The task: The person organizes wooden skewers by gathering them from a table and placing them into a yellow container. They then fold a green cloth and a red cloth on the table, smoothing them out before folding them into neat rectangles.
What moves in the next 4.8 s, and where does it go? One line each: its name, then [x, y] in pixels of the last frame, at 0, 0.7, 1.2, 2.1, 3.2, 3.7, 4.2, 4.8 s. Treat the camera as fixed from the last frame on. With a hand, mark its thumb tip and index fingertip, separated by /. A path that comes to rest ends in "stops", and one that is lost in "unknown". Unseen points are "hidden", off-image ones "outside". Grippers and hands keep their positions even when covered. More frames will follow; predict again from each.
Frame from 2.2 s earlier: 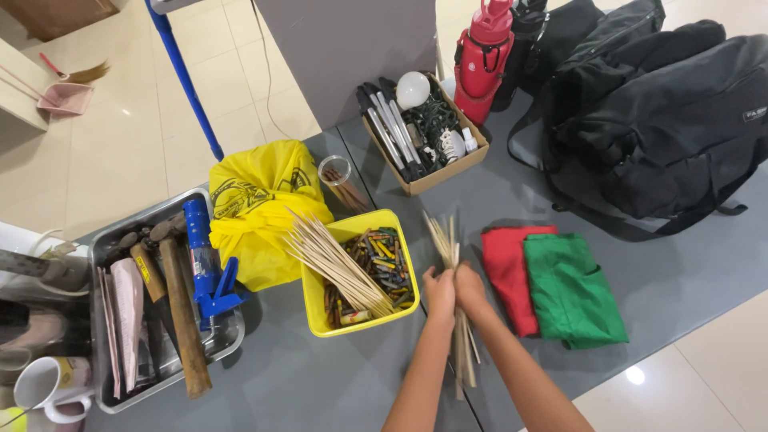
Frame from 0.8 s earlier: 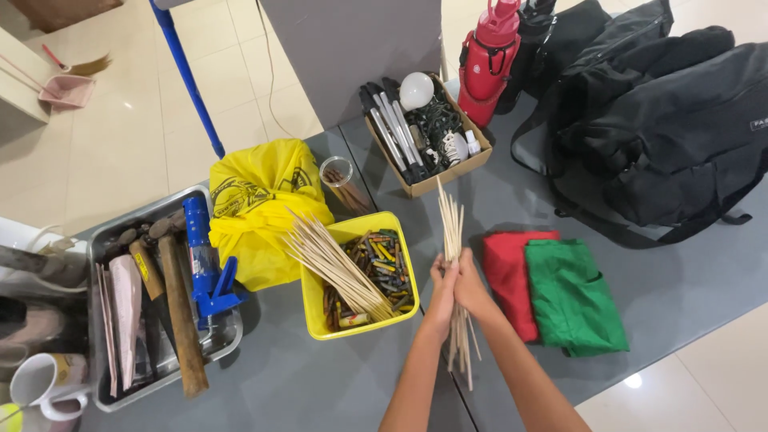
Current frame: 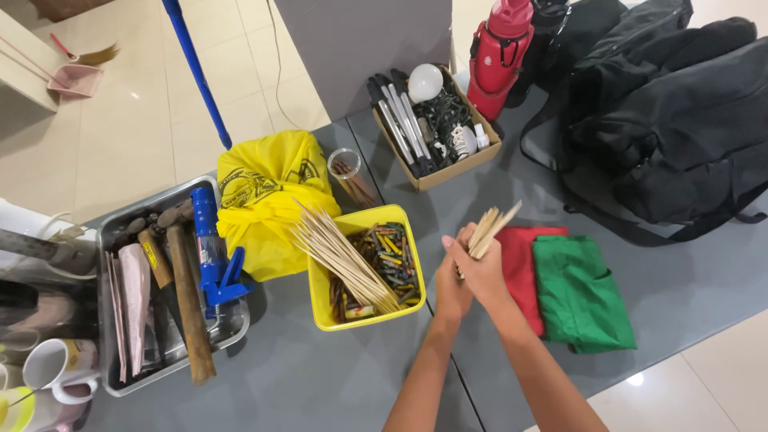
bundle of wooden skewers: [485, 234] [468, 253] [464, 270] [373, 220] [363, 230] [328, 109] stops
yellow plastic container: [366, 269] [366, 269] [366, 269] [366, 269] [366, 269] [366, 262] [380, 258] [386, 229]
clear jar of brown sticks: [353, 176] [353, 176] [353, 176] [353, 176] [353, 176] [349, 169] [391, 165] [450, 145]
left hand: [482, 260]/[472, 238] [473, 255]/[471, 254] [460, 261]/[468, 263] [387, 263]/[334, 232] [354, 273]/[343, 251] [410, 273]/[389, 258] [443, 283]/[429, 277] [445, 248]/[435, 243]
right hand: [447, 241]/[464, 254] [439, 239]/[457, 255] [438, 256]/[450, 272] [352, 228]/[360, 224] [352, 233]/[361, 200] [333, 180]/[357, 133] [373, 173]/[392, 138] [434, 146]/[461, 113]

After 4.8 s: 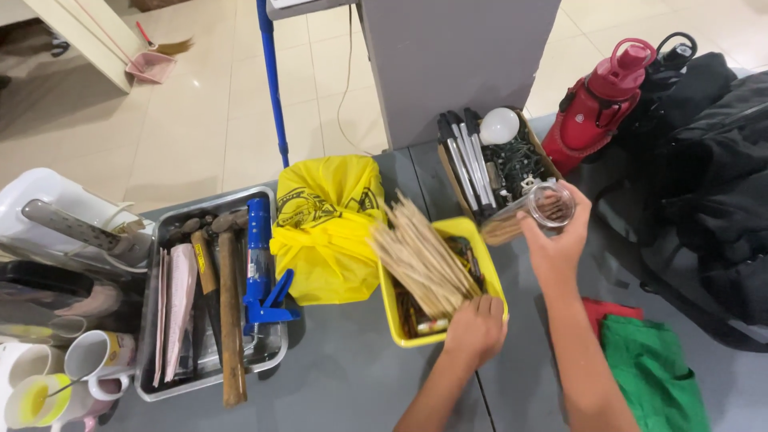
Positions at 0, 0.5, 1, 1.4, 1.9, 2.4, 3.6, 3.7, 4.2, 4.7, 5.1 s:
yellow plastic container: [442, 282] [425, 217] [408, 172] [408, 160] [413, 154] [409, 165] stops
clear jar of brown sticks: [534, 214] [518, 220] [468, 215] [460, 190] [461, 191] [454, 193] stops
red cloth: [602, 314] [602, 314] [602, 314] [602, 314] [602, 314] [602, 314] [414, 359] [393, 361] [383, 365] [308, 411] outside
green cloth: [652, 376] [652, 376] [652, 376] [652, 376] [652, 376] [652, 376] [602, 285] [584, 278] [420, 332] [456, 276] [389, 401]
left hand: [507, 318]/[496, 311] [481, 251]/[472, 236] [452, 200]/[448, 181] [430, 205]/[442, 176] [425, 193]/[432, 174] [512, 313]/[497, 275] [401, 347]/[407, 342] [381, 351]/[386, 345] [379, 350]/[380, 340] [304, 405]/[301, 386] [270, 428]/[268, 408]
right hand: [522, 215]/[559, 186] [499, 222]/[530, 197] [452, 219]/[475, 191] [448, 197]/[469, 165] [450, 221]/[475, 185] [497, 283]/[505, 254] [595, 288]/[622, 271] [565, 277]/[588, 264] [412, 335]/[409, 320] [434, 294]/[434, 269] outside

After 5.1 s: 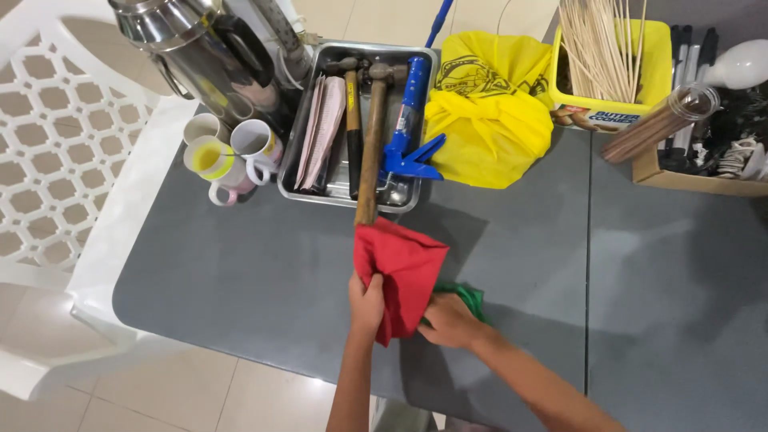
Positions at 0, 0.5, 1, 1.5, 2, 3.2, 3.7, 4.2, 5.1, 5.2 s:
red cloth: [398, 274] [350, 285] [283, 309] [295, 319] [322, 316] [154, 307] [98, 309] outside [238, 299] [256, 304]
green cloth: [460, 304] [541, 257] [339, 340] [518, 314] [486, 313] [303, 227] [161, 181] [139, 192] [186, 302] [204, 310]
left hand: [377, 273]/[378, 258] [328, 283]/[326, 271] [261, 307]/[261, 295] [270, 323]/[269, 309] [298, 315]/[304, 304] [111, 305]/[122, 298] [62, 311]/[79, 304] outside [195, 288]/[213, 270] [212, 288]/[229, 275]
right hand: [419, 313]/[412, 302] [535, 259]/[547, 245] [322, 334]/[313, 317] [522, 306]/[546, 280] [479, 321]/[493, 295] [310, 223]/[317, 206] [200, 173]/[185, 154] [194, 178]/[182, 161] [231, 296]/[228, 267] [257, 292]/[258, 257]

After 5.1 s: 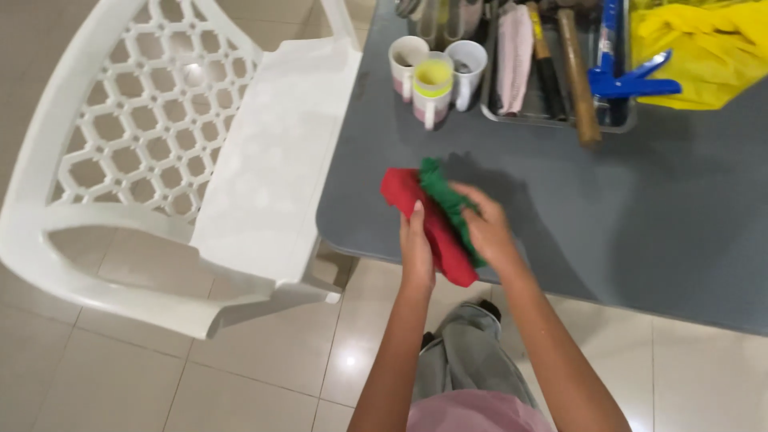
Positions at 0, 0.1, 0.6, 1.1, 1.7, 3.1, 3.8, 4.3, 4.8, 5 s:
red cloth: [426, 226] [450, 229] [510, 179] [461, 110] [421, 156] stops
green cloth: [452, 206] [488, 209] [547, 231] [547, 231] [726, 94] [605, 273] [666, 234] outside outside outside
left hand: [419, 204]/[419, 191] [440, 203]/[443, 194] [479, 140]/[459, 136] [383, 160]/[381, 158] [545, 197]/[529, 195] [553, 275]/[541, 204] [617, 248]/[605, 198] [734, 196]/[728, 144] outside outside
right hand: [459, 211]/[450, 183] [493, 205]/[497, 168] [582, 145]/[589, 134] [564, 178]/[561, 160] [757, 54]/[740, 60] [581, 263]/[590, 225] [631, 220]/[634, 187] [757, 168]/outside outside outside

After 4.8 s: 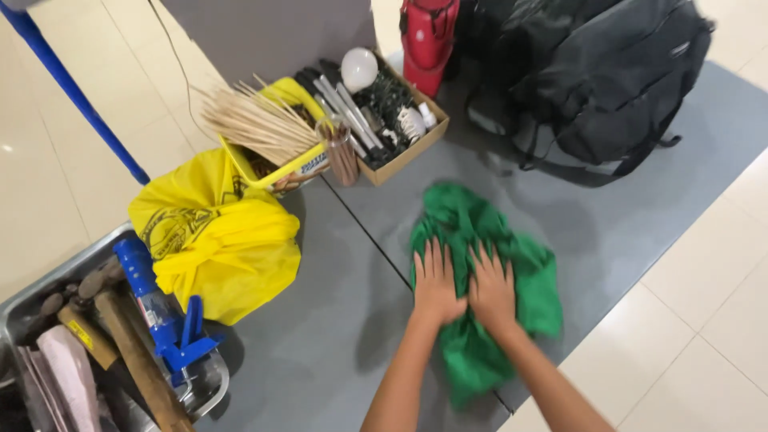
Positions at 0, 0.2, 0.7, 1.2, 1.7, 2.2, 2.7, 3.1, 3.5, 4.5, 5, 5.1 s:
green cloth: [482, 288] [491, 335] [488, 334] [643, 234] [741, 164] [752, 186] [634, 209] [474, 295] outside [316, 279] [331, 272] [350, 285]
left hand: [468, 288]/[442, 245] [475, 338]/[450, 296] [482, 346]/[443, 308] [639, 258]/[607, 218] [730, 183]/[709, 145] [744, 196]/[748, 192] [556, 202]/[555, 189] [327, 328]/[332, 334] outside [81, 367]/[86, 357] outside outside
right hand: [473, 278]/[472, 248] [474, 328]/[473, 294] [473, 332]/[454, 306] [634, 243]/[619, 217] [730, 175]/[724, 148] outside/[767, 193] [611, 186]/[600, 177] [519, 237]/[519, 221] [506, 265]/[485, 255] [459, 143]/[456, 115] [506, 187]/[521, 191] [506, 226]/[509, 213]

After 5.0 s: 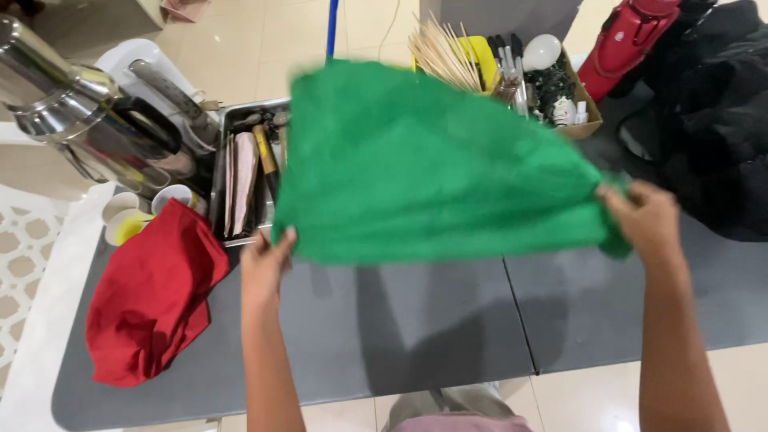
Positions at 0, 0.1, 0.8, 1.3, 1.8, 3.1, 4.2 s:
green cloth: [438, 174] [438, 204] [451, 265] [448, 291] [434, 248] [474, 277] [525, 154]
left hand: [292, 233]/[286, 231] [300, 274]/[301, 278] [295, 335]/[294, 322] [316, 378]/[316, 370] [349, 322]/[343, 301] [292, 267]/[299, 259] [223, 180]/[243, 176]
right hand: [607, 192]/[620, 203] [588, 232]/[596, 226] [621, 278]/[626, 270] [574, 330]/[585, 317] [528, 296]/[520, 277] [592, 297]/[613, 285] outside

